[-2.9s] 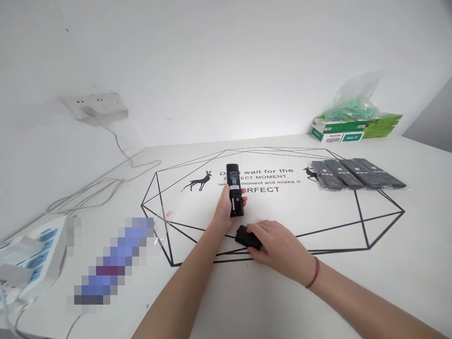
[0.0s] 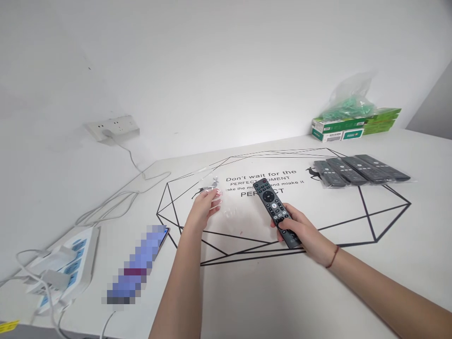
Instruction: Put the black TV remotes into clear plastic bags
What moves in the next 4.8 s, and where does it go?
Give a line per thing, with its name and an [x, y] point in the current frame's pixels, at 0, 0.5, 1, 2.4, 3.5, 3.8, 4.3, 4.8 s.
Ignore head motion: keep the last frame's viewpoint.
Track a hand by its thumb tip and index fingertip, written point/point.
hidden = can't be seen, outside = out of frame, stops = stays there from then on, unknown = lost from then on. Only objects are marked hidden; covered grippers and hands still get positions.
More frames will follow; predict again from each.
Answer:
black TV remote: [276, 212] [270, 218] [270, 220] [254, 201] [266, 198] [265, 196] [267, 197] [268, 199]
clear plastic bag: [208, 191] [207, 184] [210, 182] [249, 197] [266, 201] stops
left hand: [219, 189]/[220, 194] [204, 183]/[206, 183] [207, 179]/[208, 180] [252, 192]/[257, 196] [278, 217]/[267, 202] [277, 211]/[271, 196] [277, 215]/[274, 201] [269, 217]/[273, 204]
right hand: [279, 224]/[276, 217] [276, 234]/[271, 222] [275, 234]/[269, 222] [274, 219]/[271, 201] [279, 223]/[268, 211] [280, 217]/[270, 206] [282, 215]/[273, 201] [285, 214]/[273, 208]

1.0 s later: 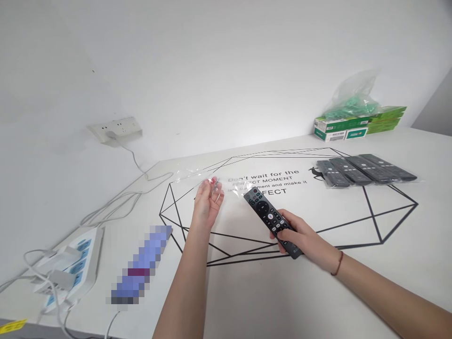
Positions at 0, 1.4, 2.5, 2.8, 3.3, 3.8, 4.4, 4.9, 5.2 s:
black TV remote: [273, 221] [256, 202] [268, 199] [267, 197] [269, 198] [270, 200] [274, 197] [286, 190] [278, 188]
clear plastic bag: [212, 183] [251, 198] [269, 202] [269, 200] [270, 201] [270, 201] [274, 197] [286, 190] [279, 188]
left hand: [209, 179]/[210, 180] [254, 193]/[259, 196] [281, 217]/[269, 203] [279, 211]/[273, 197] [279, 215]/[277, 202] [271, 218]/[275, 204] [268, 206]/[276, 194] [268, 213]/[283, 202] [279, 205]/[282, 205]
right hand: [277, 235]/[272, 223] [277, 220]/[273, 202] [282, 223]/[270, 211] [283, 218]/[273, 207] [285, 216]/[276, 201] [288, 215]/[275, 209] [287, 203]/[288, 205] [282, 205]/[276, 207] [279, 213]/[272, 204]

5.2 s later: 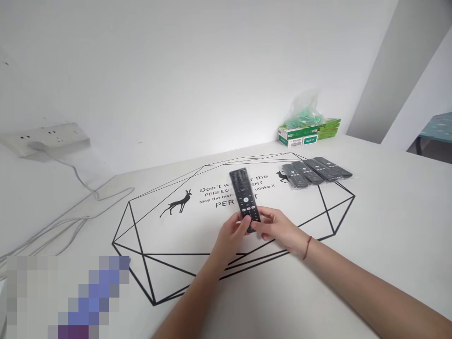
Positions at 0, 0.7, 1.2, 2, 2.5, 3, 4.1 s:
black TV remote: [245, 199] [352, 149] [343, 161] [343, 162] [345, 165] stops
clear plastic bag: [245, 199] [352, 149] [343, 161] [343, 162] [345, 165] stops
left hand: [248, 215]/[252, 213] [248, 222]/[248, 215] [245, 222]/[241, 219] [244, 219]/[247, 218] [244, 211]/[247, 206] stops
right hand: [248, 223]/[242, 214] [369, 157]/[358, 157] [360, 163]/[357, 161] [353, 165]/[347, 161] [250, 213]/[244, 210] [247, 220]/[236, 216] [267, 196]/[262, 195]

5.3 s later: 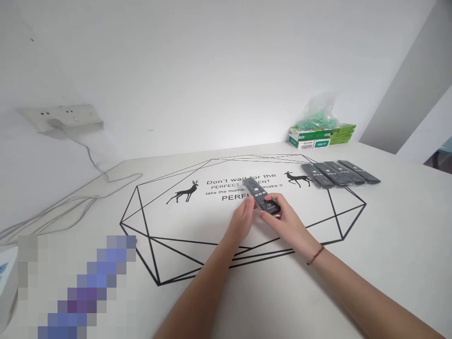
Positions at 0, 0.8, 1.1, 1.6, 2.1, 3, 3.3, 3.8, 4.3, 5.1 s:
black TV remote: [261, 196] [248, 195] [248, 195] [240, 194] [240, 193] [232, 220] [235, 222] [238, 220] [241, 217] [244, 206]
clear plastic bag: [261, 196] [247, 195] [247, 196] [240, 195] [240, 192] [190, 180] [138, 203] [164, 229] [167, 217] [160, 233]
left hand: [252, 197]/[263, 203] [247, 194]/[254, 197] [245, 192]/[254, 195] [236, 189]/[244, 191] [236, 184]/[242, 182] [190, 177]/[185, 172] [144, 197]/[134, 194] [168, 220]/[160, 212] [179, 220]/[175, 212] [249, 208]/[251, 209]
right hand: [262, 211]/[264, 200] [260, 218]/[252, 218] [261, 217]/[253, 218] [260, 223]/[258, 229] [248, 220]/[247, 220] [239, 241]/[240, 242] [240, 242]/[242, 244] [241, 240]/[244, 244] [243, 234]/[245, 239] [250, 212]/[251, 222]

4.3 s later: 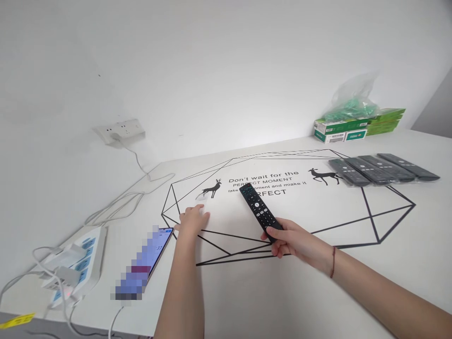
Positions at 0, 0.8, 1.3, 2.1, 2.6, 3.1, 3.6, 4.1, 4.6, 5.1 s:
black TV remote: [261, 212] [263, 201] [263, 200] [261, 197] [237, 186] [220, 207] [216, 206] [212, 205] [210, 211] [207, 213]
clear plastic bag: [197, 209] [194, 221] stops
black battery cover: hidden [275, 219] [275, 218] [273, 216] [262, 215] [260, 216] [259, 231] [261, 238] [238, 249] [203, 248]
left hand: [206, 213]/[202, 206] [270, 204]/[272, 204] [266, 201]/[269, 206] [263, 199]/[268, 201] [237, 188]/[242, 183] [217, 201]/[219, 198] [218, 208]/[215, 201] [215, 208]/[212, 202] [213, 204]/[210, 201] [210, 206]/[209, 204]
right hand: [264, 228]/[266, 232] [271, 207]/[271, 217] [269, 211]/[268, 219] [269, 212]/[265, 217] [266, 214]/[263, 219] [267, 215]/[265, 224] [265, 232]/[261, 224] [267, 243]/[262, 237] [246, 262]/[235, 250] [210, 260]/[202, 251]

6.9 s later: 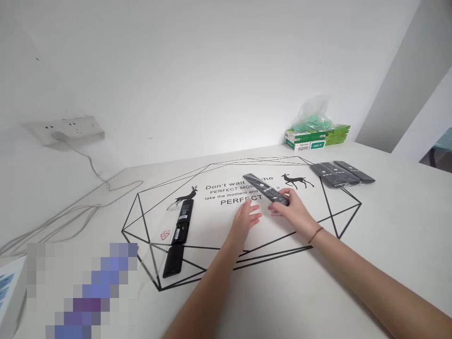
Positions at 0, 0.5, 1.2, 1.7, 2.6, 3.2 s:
black TV remote: [266, 190] [238, 207] [248, 221] [245, 227] [241, 232] [248, 223]
clear plastic bag: [266, 190] [238, 208] [243, 214] [227, 208] [160, 233] [158, 240]
left hand: [249, 199]/[255, 200] [225, 194]/[242, 194] [236, 193]/[244, 190] [221, 190]/[219, 184] [161, 226]/[161, 220] [230, 215]/[233, 225]
right hand: [272, 205]/[279, 196] [242, 229]/[245, 236] [249, 226]/[248, 234] [244, 237]/[246, 240] [243, 242]/[247, 248] [257, 216]/[248, 237]

